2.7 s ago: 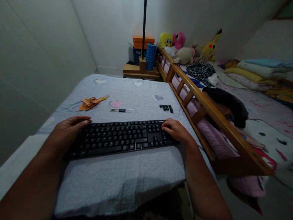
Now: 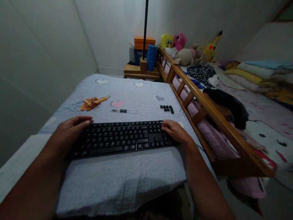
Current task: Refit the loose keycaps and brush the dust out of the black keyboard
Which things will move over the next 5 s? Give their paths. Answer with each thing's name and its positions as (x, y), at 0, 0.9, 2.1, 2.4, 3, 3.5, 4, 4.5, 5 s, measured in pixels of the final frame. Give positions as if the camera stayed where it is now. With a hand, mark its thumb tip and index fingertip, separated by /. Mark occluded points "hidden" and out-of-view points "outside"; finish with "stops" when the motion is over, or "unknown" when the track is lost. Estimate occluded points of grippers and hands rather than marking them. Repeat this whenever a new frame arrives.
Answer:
small black keycap: (165, 110) (165, 110) (165, 110) (165, 110) (165, 110) (168, 109) (169, 120) (167, 126) (166, 128)
right hand: (163, 128)/(164, 131) (166, 125)/(165, 125) (168, 109)/(166, 108) (167, 109)/(165, 108) (166, 111)/(165, 110) (168, 110)/(167, 110) (170, 121)/(167, 120) (169, 128)/(167, 127) (168, 129)/(165, 130)

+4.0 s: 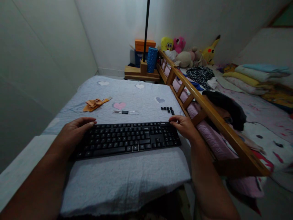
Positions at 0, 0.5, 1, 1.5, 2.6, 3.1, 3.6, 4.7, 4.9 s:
small black keycap: (170, 121) (169, 127) (167, 129) (167, 129) (167, 130) (167, 130) hidden hidden hidden
right hand: (171, 122)/(168, 122) (169, 129)/(168, 129) (169, 130)/(166, 131) (168, 129)/(166, 131) (168, 130)/(166, 132) (168, 130)/(166, 131) (168, 130)/(169, 132) (168, 129)/(168, 131) (170, 126)/(170, 128)

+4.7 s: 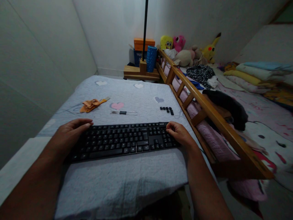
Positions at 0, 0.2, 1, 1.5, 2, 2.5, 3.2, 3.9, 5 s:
small black keycap: (168, 111) (168, 111) (168, 111) (168, 111) (175, 123) (171, 128) stops
right hand: (167, 130)/(167, 131) (169, 127)/(169, 129) (169, 110)/(168, 110) (169, 112)/(168, 112) (175, 123)/(175, 123) (172, 130)/(170, 129) (171, 130)/(169, 132) stops

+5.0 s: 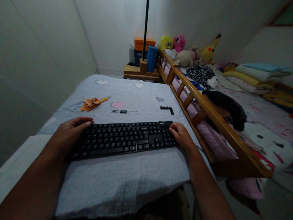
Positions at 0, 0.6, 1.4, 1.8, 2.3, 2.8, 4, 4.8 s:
long black keycap: (172, 112) (172, 112) (172, 112) (172, 112) (173, 111) (176, 118) (176, 129) (175, 130)
right hand: (170, 128)/(171, 132) (172, 128)/(172, 130) (176, 113)/(176, 113) (171, 112)/(173, 110) (172, 113)/(172, 112) (175, 116)/(176, 117) (174, 130)/(173, 131) (174, 129)/(172, 130)

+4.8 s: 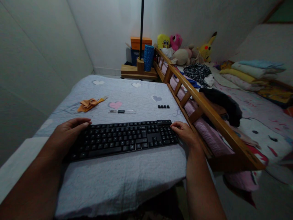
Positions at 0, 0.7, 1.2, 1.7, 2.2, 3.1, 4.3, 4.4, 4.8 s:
right hand: (172, 128)/(170, 129) (172, 129)/(172, 128) (172, 129)/(172, 129) (172, 128)/(172, 129) (172, 128)/(172, 129) (173, 129)/(172, 129) (165, 108)/(164, 109) (163, 107)/(162, 107) (160, 107)/(158, 105)

